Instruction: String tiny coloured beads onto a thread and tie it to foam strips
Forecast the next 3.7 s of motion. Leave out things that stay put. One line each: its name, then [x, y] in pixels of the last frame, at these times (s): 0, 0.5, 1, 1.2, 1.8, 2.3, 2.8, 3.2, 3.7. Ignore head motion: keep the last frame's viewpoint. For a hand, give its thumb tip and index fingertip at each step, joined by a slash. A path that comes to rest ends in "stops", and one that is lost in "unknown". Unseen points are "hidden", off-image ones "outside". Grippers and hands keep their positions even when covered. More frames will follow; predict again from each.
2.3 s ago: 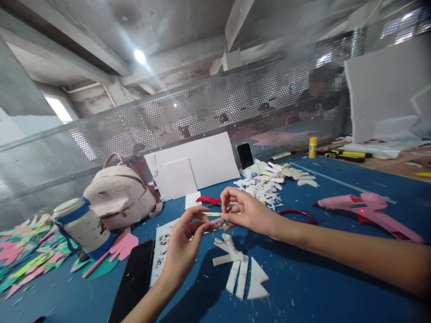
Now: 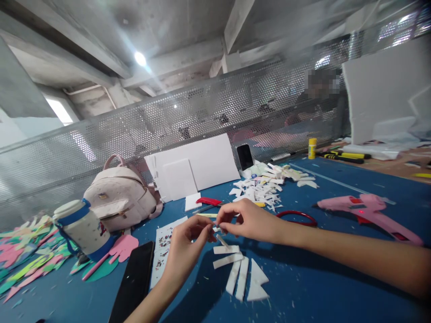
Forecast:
small white foam strip with beaded thread: [219, 235] [219, 235] [221, 238] [223, 239] [225, 242] [225, 243] [222, 240] stops
left hand: [213, 225]/[214, 228] [213, 226]/[214, 235] [215, 225]/[217, 237] [217, 228]/[219, 239] [221, 234]/[220, 244] [222, 236]/[221, 245] [207, 218]/[211, 225] [231, 239]/[226, 235] [224, 233]/[227, 232]
right hand: [223, 227]/[218, 228] [223, 225]/[222, 229] [228, 236]/[228, 240] [230, 239]/[234, 241] [231, 239]/[235, 239] [230, 239]/[235, 240] [232, 237]/[236, 240] [230, 235]/[231, 238] [229, 228]/[233, 232]

